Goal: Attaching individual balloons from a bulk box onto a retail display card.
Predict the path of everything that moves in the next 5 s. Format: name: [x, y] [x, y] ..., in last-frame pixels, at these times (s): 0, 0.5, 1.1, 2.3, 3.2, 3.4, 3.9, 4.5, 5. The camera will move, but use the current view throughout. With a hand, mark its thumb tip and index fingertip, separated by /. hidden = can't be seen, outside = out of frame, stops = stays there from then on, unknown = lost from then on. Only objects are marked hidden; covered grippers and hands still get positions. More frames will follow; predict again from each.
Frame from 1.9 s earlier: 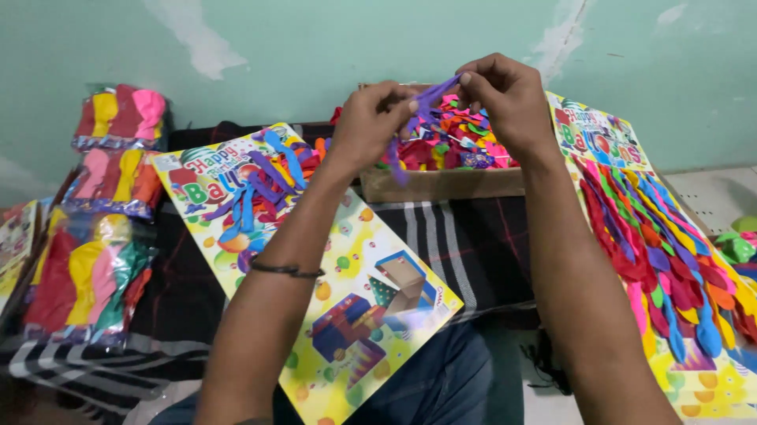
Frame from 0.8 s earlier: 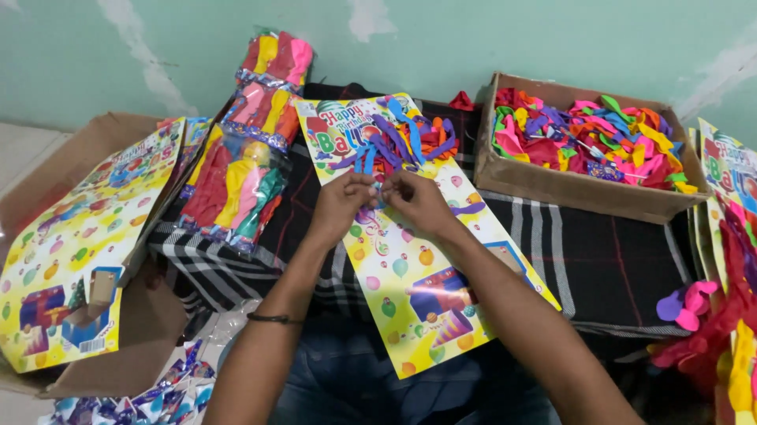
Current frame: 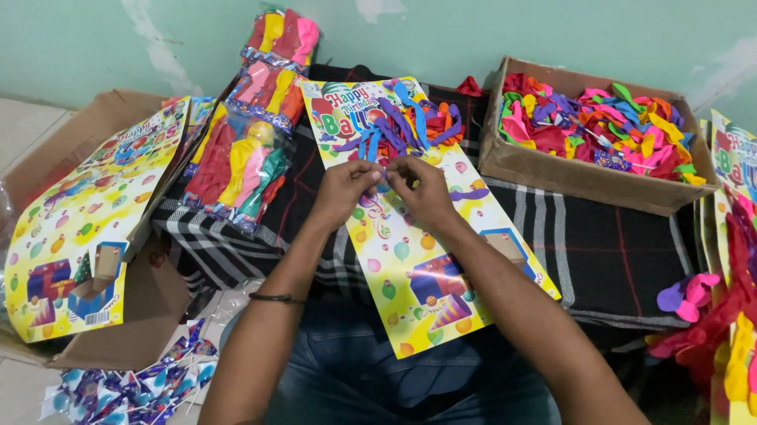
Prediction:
yellow birthday balloon display card: [420, 220] [420, 220] [406, 221] [402, 202] [403, 221] [400, 221] [399, 225] [407, 223] [406, 220]
left hand: [380, 176]/[382, 168] [385, 178]/[368, 168] [330, 154]/[315, 119] [320, 127]/[318, 123] [426, 114]/[424, 92] [438, 132]/[443, 123] [419, 112]/[431, 104] [429, 130]/[454, 129] [436, 127]/[451, 125]
right hand: [389, 177]/[386, 170] [387, 184]/[381, 176] [442, 139]/[440, 137] [439, 143]/[442, 141] [438, 152]/[433, 149] [443, 156]/[430, 152] [442, 153]/[436, 151] [445, 149]/[445, 151] [446, 145]/[446, 146]

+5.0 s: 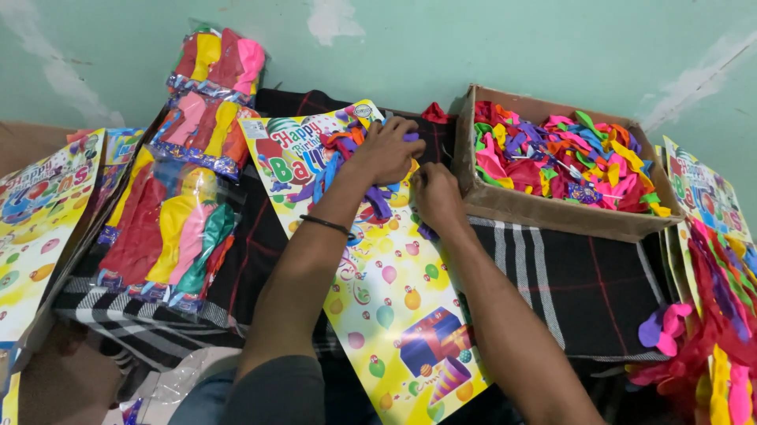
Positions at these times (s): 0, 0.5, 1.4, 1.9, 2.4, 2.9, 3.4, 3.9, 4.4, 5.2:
long purple balloon: [427, 231] [427, 231] hidden hidden hidden hidden hidden hidden hidden [428, 197]
left hand: [406, 157]/[421, 154] [421, 150]/[421, 142] [421, 148]/[416, 140] [424, 148]/[417, 140] [424, 150]/[419, 141] [424, 147]/[420, 140] [424, 149]/[419, 141] [423, 148]/[419, 141] [423, 150]/[421, 141] [297, 203]/[285, 184]
right hand: [418, 177]/[418, 177] [414, 178]/[416, 177] [407, 195]/[413, 182] [401, 204]/[417, 181] [406, 209]/[416, 183] [405, 208]/[416, 183] [407, 209]/[418, 185] [402, 208]/[414, 186] [406, 211]/[416, 183] [447, 226]/[452, 223]

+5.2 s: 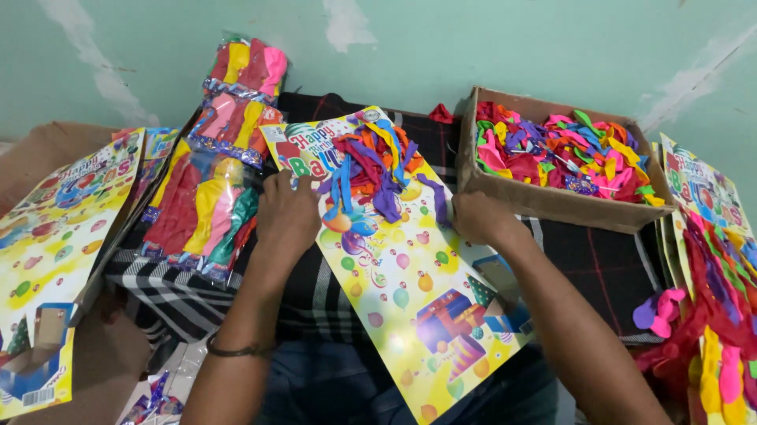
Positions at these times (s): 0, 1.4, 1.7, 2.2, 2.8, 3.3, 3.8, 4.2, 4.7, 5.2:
yellow birthday balloon display card: [396, 254] [415, 253] [413, 254] [413, 254] [413, 254] [413, 254] [413, 254] [413, 254] [413, 254] [417, 261]
long purple balloon: hidden hidden hidden hidden [616, 142] [617, 134] [546, 153] [400, 249] [379, 262] [393, 280]
left hand: [316, 198]/[306, 182] [348, 216]/[327, 206] [558, 154]/[561, 144] [604, 136]/[597, 142] [608, 136]/[613, 128] [620, 106]/[619, 107] [591, 96]/[590, 99] [383, 197]/[382, 192] [343, 219]/[345, 216] [321, 232]/[310, 223]
right hand: [453, 222]/[458, 220] [518, 234]/[506, 226] [588, 168]/[592, 157] [620, 143]/[616, 138] [631, 131]/[622, 137] [631, 109]/[624, 111] [600, 101]/[604, 88] [396, 193]/[389, 184] [356, 218]/[350, 210] [341, 236]/[336, 228]

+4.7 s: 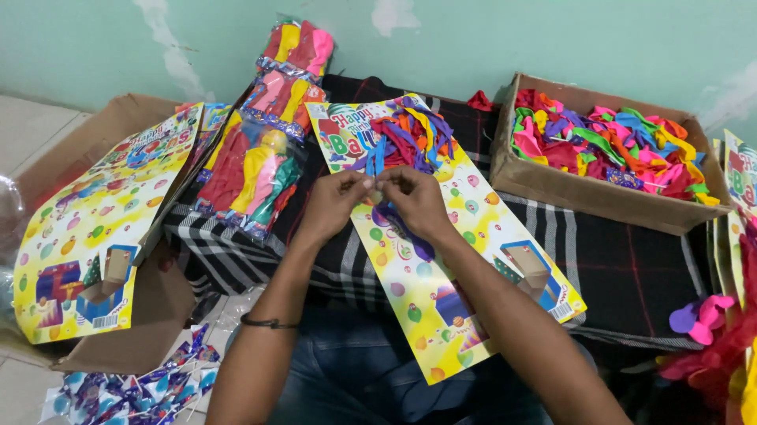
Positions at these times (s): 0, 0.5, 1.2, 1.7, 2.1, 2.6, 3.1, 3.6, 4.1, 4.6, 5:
long purple balloon: [402, 229] [415, 248] [415, 251] [415, 253] [416, 253] [416, 252] [416, 254] [408, 244] [413, 250] [407, 239] [416, 254]
left hand: [371, 184]/[373, 183] [350, 196]/[340, 187] [347, 192]/[335, 187] stops
right hand: [382, 185]/[378, 177] [368, 202]/[364, 194] [364, 207]/[369, 205] [368, 207]/[368, 197] [368, 204]/[369, 197] [369, 206]/[370, 199] [368, 207]/[367, 198] [369, 211]/[365, 205] [370, 210]/[363, 195] [379, 205]/[372, 195] [364, 207]/[366, 203]

